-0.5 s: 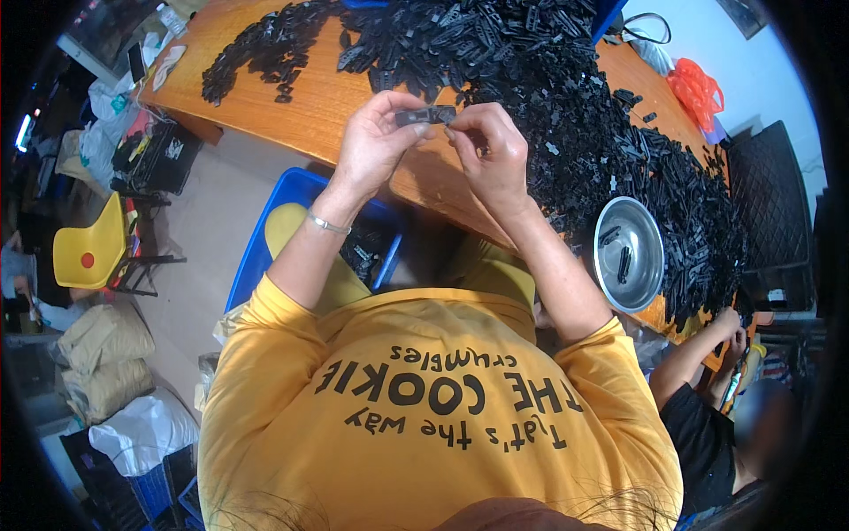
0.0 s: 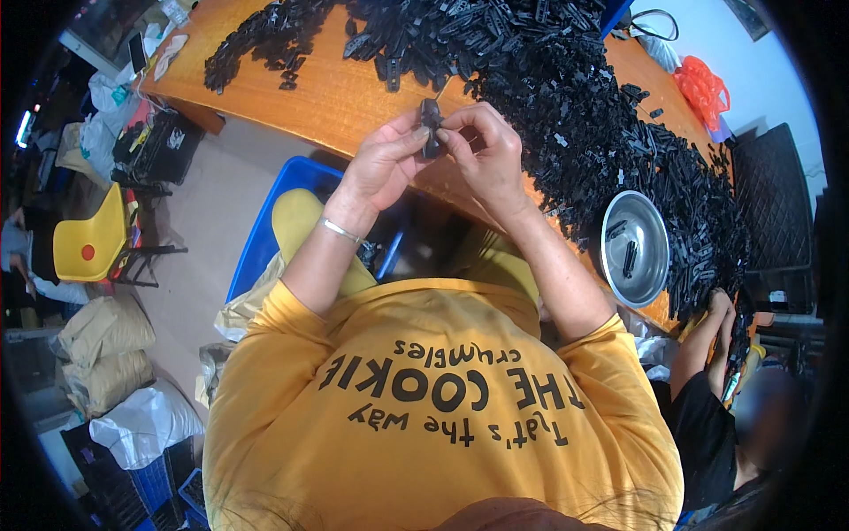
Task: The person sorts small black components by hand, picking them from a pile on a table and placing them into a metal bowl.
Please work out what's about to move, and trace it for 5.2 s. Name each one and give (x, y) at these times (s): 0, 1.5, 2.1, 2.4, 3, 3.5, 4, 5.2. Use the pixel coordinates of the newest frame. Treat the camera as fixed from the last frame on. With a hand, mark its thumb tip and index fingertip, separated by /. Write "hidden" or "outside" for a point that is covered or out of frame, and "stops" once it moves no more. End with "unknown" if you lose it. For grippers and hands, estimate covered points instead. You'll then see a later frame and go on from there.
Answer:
black oblong plastic clip: (430, 127) (424, 141) (393, 170) hidden hidden hidden hidden hidden
black oblong plastic clip: (394, 74) (394, 74) (394, 74) (394, 74) (393, 69) (415, 100) (431, 103) (425, 128)
left hand: (421, 128)/(433, 106) (427, 150)/(426, 130) (405, 179)/(404, 162) (358, 155)/(357, 144) (397, 80)/(385, 70) (405, 102)/(415, 92) (427, 117)/(429, 96) (431, 142)/(430, 114)
right hand: (445, 132)/(453, 127) (442, 157)/(448, 148) (401, 197)/(421, 191) (489, 142)/(504, 146) (489, 159)/(487, 151) (438, 135)/(457, 132) (442, 120)/(453, 118) (425, 156)/(443, 147)

